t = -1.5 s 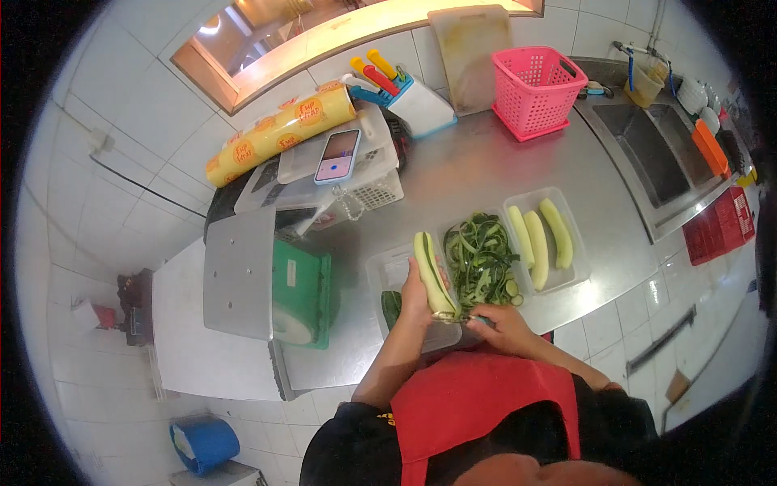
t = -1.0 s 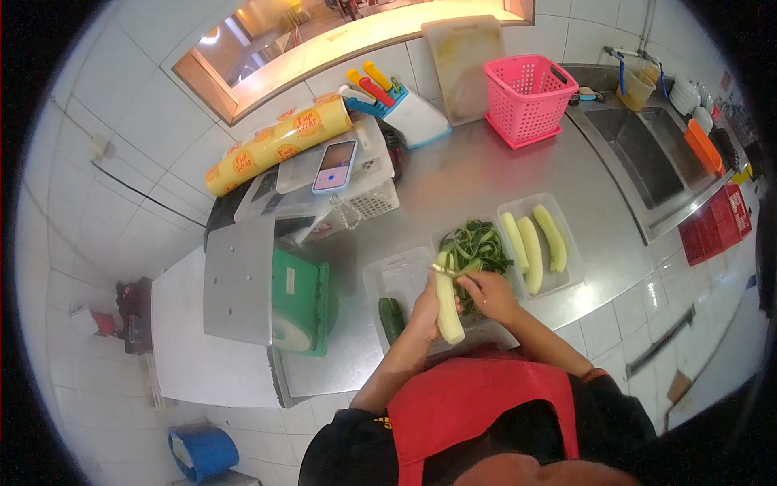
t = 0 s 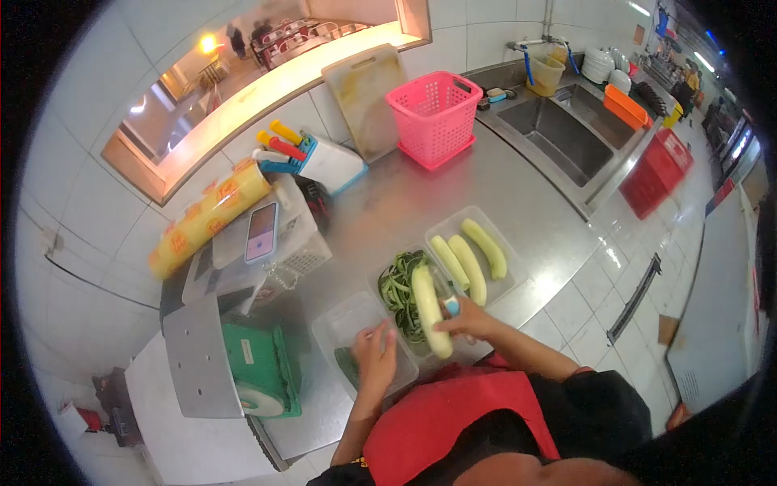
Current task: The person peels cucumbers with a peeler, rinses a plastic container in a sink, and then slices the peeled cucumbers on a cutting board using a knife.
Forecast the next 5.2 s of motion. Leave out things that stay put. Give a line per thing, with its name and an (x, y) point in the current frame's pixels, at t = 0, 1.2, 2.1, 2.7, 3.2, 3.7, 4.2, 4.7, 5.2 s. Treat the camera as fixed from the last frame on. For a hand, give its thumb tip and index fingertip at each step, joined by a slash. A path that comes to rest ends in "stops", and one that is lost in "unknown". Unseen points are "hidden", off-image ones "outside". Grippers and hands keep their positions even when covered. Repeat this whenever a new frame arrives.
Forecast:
long peeled cucumber: (429, 312) (480, 256) stops
short thick cucumber: (348, 367) (375, 308) (371, 325) (404, 338) (368, 316) (383, 326) (364, 317) (377, 323) (378, 326)
white and blue peeler: (449, 301) (417, 334) (404, 337) (419, 292) (409, 339) (392, 315) (410, 324) (396, 323) (409, 304)
left hand: (392, 332)/(383, 319) (347, 290)/(382, 293) (347, 306)/(374, 306) (386, 312)/(412, 319) (343, 302)/(371, 295) (360, 306)/(379, 299) (342, 301)/(371, 295) (353, 305)/(380, 302) (348, 307)/(380, 299)
right hand: (434, 326)/(434, 307) (416, 338)/(415, 326) (403, 340)/(411, 335) (413, 290)/(418, 288) (412, 341)/(415, 336) (398, 315)/(398, 308) (416, 324)/(418, 328) (398, 324)/(401, 319) (412, 302)/(414, 309)

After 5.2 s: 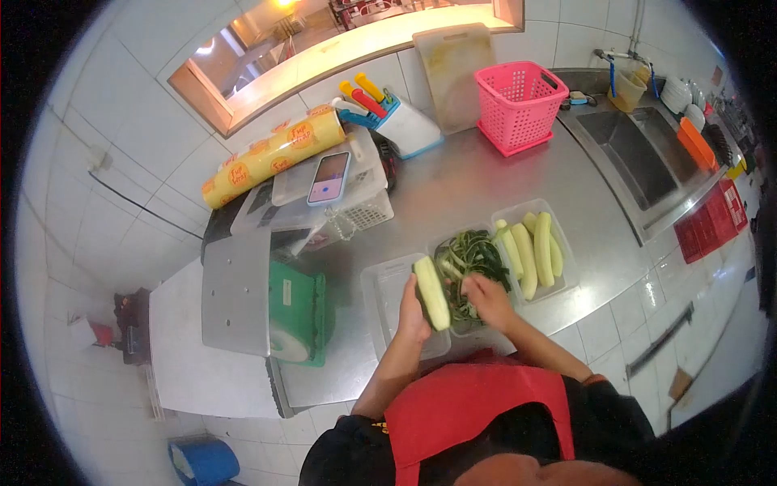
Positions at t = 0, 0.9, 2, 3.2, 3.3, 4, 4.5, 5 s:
short thick cucumber: (431, 293) (438, 305) (436, 300) (420, 286) (425, 290) (422, 280) (427, 289) (453, 308)
white and blue peeler: (464, 279) (445, 277) (447, 285) (451, 305) (445, 288) (454, 300) (444, 289) (462, 258)
left hand: (405, 269)/(437, 268) (416, 277)/(444, 281) (414, 275)/(441, 271) (393, 267)/(423, 267) (401, 268)/(429, 268) (396, 257)/(425, 257) (409, 265)/(431, 263) (442, 280)/(467, 289)
right hand: (468, 278)/(467, 285) (448, 278)/(453, 279) (451, 289)/(454, 287) (451, 307)/(456, 304) (449, 293)/(453, 290) (459, 304)/(461, 305) (449, 291)/(453, 291) (469, 259)/(466, 269)

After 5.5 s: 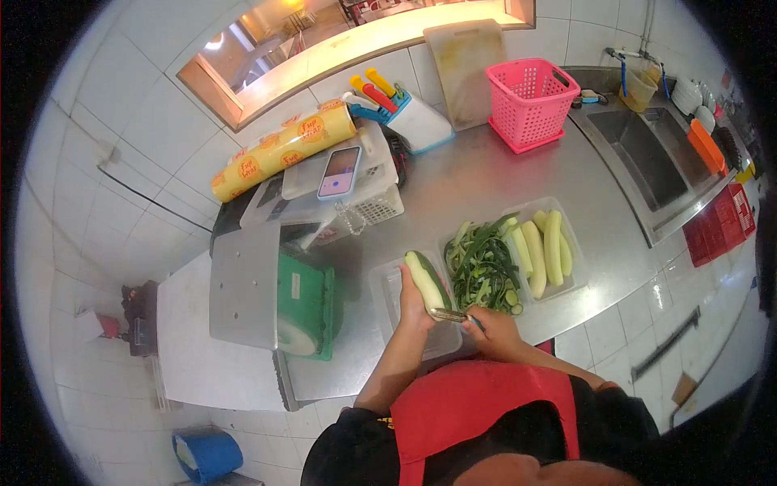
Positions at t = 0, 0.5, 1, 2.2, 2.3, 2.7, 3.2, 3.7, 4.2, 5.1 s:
short thick cucumber: (427, 284) (448, 307) (450, 315) (442, 298) (442, 298) (443, 299) (441, 298) (431, 290) (427, 287) (436, 293)
white and blue peeler: (465, 317) (461, 272) (470, 282) (479, 258) (476, 266) (468, 229) (504, 245) (497, 268) (466, 311) (475, 274)
left hand: (400, 261)/(430, 264) (432, 275)/(458, 283) (467, 299)/(453, 284) (438, 280)/(450, 268) (436, 282)/(448, 272) (437, 282)/(447, 269) (429, 280)/(441, 268) (402, 272)/(432, 266) (398, 268)/(425, 266) (416, 267)/(445, 270)
right hand: (465, 321)/(472, 316) (465, 273)/(469, 277) (475, 285)/(481, 290) (480, 260)/(486, 246) (477, 275)/(480, 265) (474, 231)/(468, 222) (500, 255)/(487, 241) (484, 272)/(489, 245) (467, 314)/(474, 309) (479, 270)/(478, 279)

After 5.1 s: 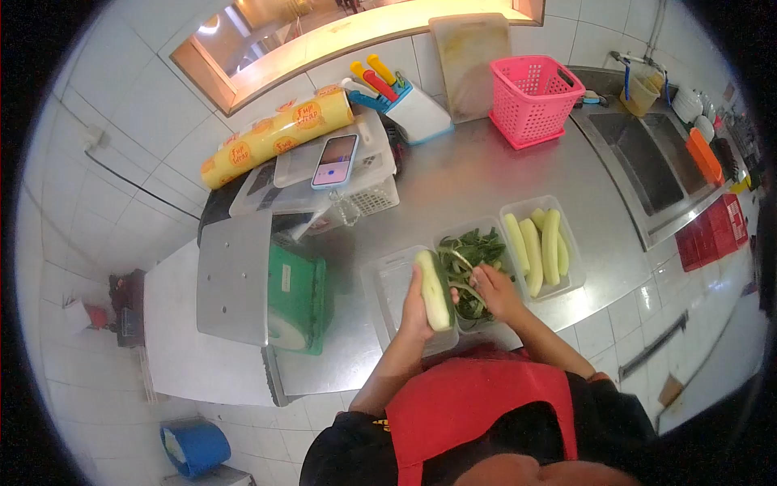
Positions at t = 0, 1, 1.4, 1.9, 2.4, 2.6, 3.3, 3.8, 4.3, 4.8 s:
short thick cucumber: (433, 290) (445, 300) (434, 283) (426, 282) (473, 309) (451, 291) (427, 276) (438, 291) (438, 287) (443, 295)
white and blue peeler: (474, 271) (457, 264) (475, 291) (457, 310) (479, 276) (486, 264) (457, 310) (449, 273) (469, 280) (458, 292)
left hand: (414, 263)/(444, 267) (432, 272)/(455, 280) (414, 257)/(443, 260) (405, 258)/(430, 261) (466, 280)/(480, 285) (434, 260)/(464, 264) (403, 252)/(431, 258) (423, 262)/(448, 270) stops
right hand: (479, 267)/(476, 276) (459, 262)/(462, 266) (480, 293)/(480, 296) (461, 312)/(467, 308) (479, 269)/(478, 269) (489, 265)/(485, 271) (459, 313)/(464, 306) (456, 275)/(459, 277) (479, 276)/(476, 284) (463, 295)/(464, 293)

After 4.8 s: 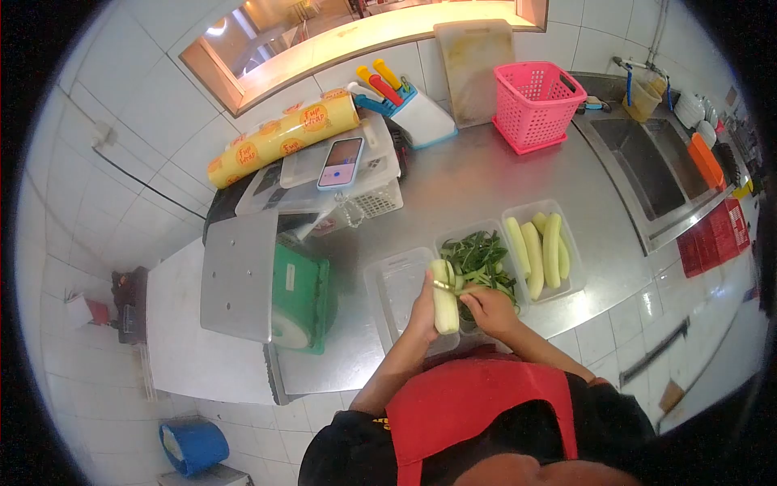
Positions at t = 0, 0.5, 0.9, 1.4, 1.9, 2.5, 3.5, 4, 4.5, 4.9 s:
short thick cucumber: (444, 296) (447, 305) (435, 301) (489, 301) (538, 253) stops
white and blue peeler: (459, 293) (483, 278) (500, 296) (518, 291) (574, 253) (410, 171) (393, 165) stops
clear plastic container: (404, 301) (404, 301) (404, 301) (404, 301) (404, 301) (404, 301) (404, 301) (407, 274) (400, 250) (394, 247)
plastic container of cucumber peels: (478, 270) (478, 270) (478, 270) (478, 270) (478, 270) (478, 270) (478, 270) (473, 248) (466, 218) (461, 211)
stained white cutting board: (474, 72) (474, 72) (474, 72) (474, 72) (474, 72) (474, 72) (477, 67) (481, 50) (524, 67) (454, 300)
left hand: (422, 266)/(449, 270) (432, 276)/(454, 284) (415, 276)/(443, 272) (476, 307)/(477, 293) (477, 285)/(444, 267) (448, 298)/(423, 288) (459, 281)/(440, 267) (452, 260)/(435, 244) (436, 230)/(416, 218) (365, 354)/(383, 327)
right hand: (464, 295)/(465, 294) (483, 258)/(474, 279) (496, 275)/(505, 294) (499, 299)/(502, 284) (568, 250)/(578, 237) (422, 181)/(411, 171) (478, 24)/(469, 17) outside (578, 11)/outside (520, 230)/(523, 223)

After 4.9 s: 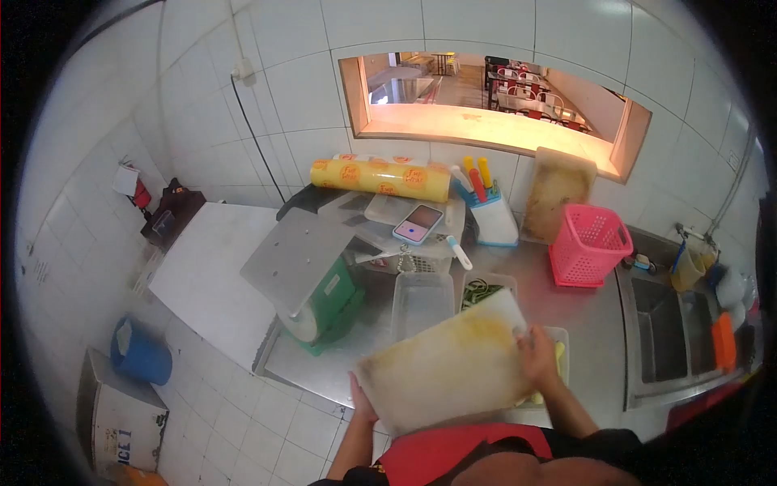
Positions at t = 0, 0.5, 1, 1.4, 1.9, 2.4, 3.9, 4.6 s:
clear plastic container: (424, 304) (424, 304) (424, 304) (424, 304) (424, 313) (382, 343) (661, 327) (657, 322)
stained white cutting board: (447, 367) (431, 389) (438, 387) (432, 403) (431, 397) (447, 385) (471, 380) (471, 380)
left hand: (357, 369)/(382, 358) (371, 375)/(365, 372) (379, 362)/(375, 350) (379, 381)/(377, 372) (403, 327)/(400, 325) (359, 374)/(343, 352) (654, 328)/(647, 318) (650, 323)/(642, 318)
right hand: (521, 336)/(527, 332) (498, 379)/(498, 374) (512, 385)/(515, 381) (504, 409)/(504, 404) (498, 388)/(502, 384) (498, 400)/(511, 386) (695, 269)/(699, 258) (686, 238)/(685, 235)

